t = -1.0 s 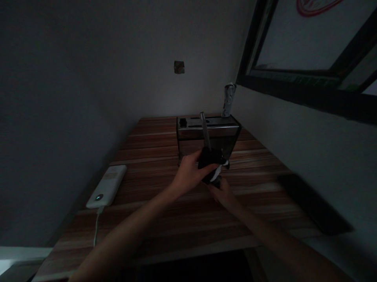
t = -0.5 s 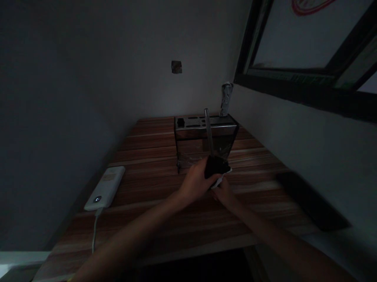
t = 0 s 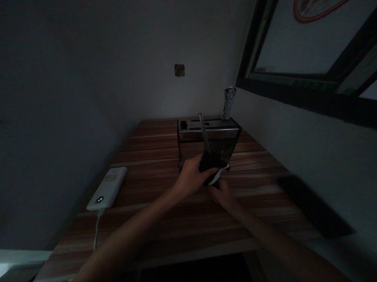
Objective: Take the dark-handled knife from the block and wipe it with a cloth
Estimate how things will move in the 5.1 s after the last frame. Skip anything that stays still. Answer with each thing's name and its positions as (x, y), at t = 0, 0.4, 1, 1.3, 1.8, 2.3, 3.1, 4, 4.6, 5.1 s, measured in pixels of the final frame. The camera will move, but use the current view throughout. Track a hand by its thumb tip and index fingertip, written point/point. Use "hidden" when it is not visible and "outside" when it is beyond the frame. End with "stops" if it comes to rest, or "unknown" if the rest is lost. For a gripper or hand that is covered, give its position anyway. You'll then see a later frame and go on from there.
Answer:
dark-handled knife with narrow steel blade: (208, 150) (203, 166) (196, 166) (198, 166) (209, 145) (216, 154) (203, 146) (196, 166) (205, 167) (209, 149)
black and white cloth: (213, 167) (192, 147) (171, 135) (173, 135) (210, 162) (218, 171) (208, 162) (168, 134) (189, 144) (212, 166)
left hand: (216, 169)/(214, 157) (199, 146)/(192, 140) (177, 133)/(172, 129) (182, 134)/(178, 129) (214, 163)/(210, 152) (222, 177)/(220, 165) (212, 163)/(209, 153) (175, 131)/(171, 127) (196, 145)/(190, 137) (216, 167)/(212, 156)

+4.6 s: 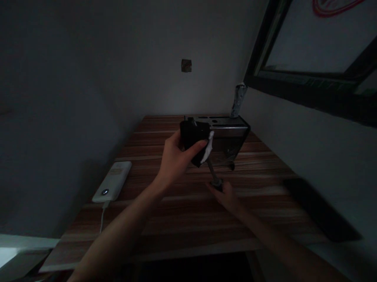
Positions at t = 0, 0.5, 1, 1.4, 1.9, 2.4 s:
dark-handled knife with narrow steel blade: (210, 164) (215, 147) (219, 152) (215, 150) (203, 161) (201, 164)
black and white cloth: (197, 141) (219, 164) (224, 171) (220, 168) (192, 137) (179, 132)
left hand: (206, 141)/(199, 134) (223, 165)/(219, 155) (227, 176)/(224, 161) (224, 169)/(220, 159) (200, 137)/(193, 131) (187, 128)/(181, 125)
right hand: (206, 185)/(209, 191) (210, 183)/(214, 189) (213, 185)/(217, 188) (210, 183)/(216, 190) (205, 185)/(209, 191) (204, 187)/(206, 191)

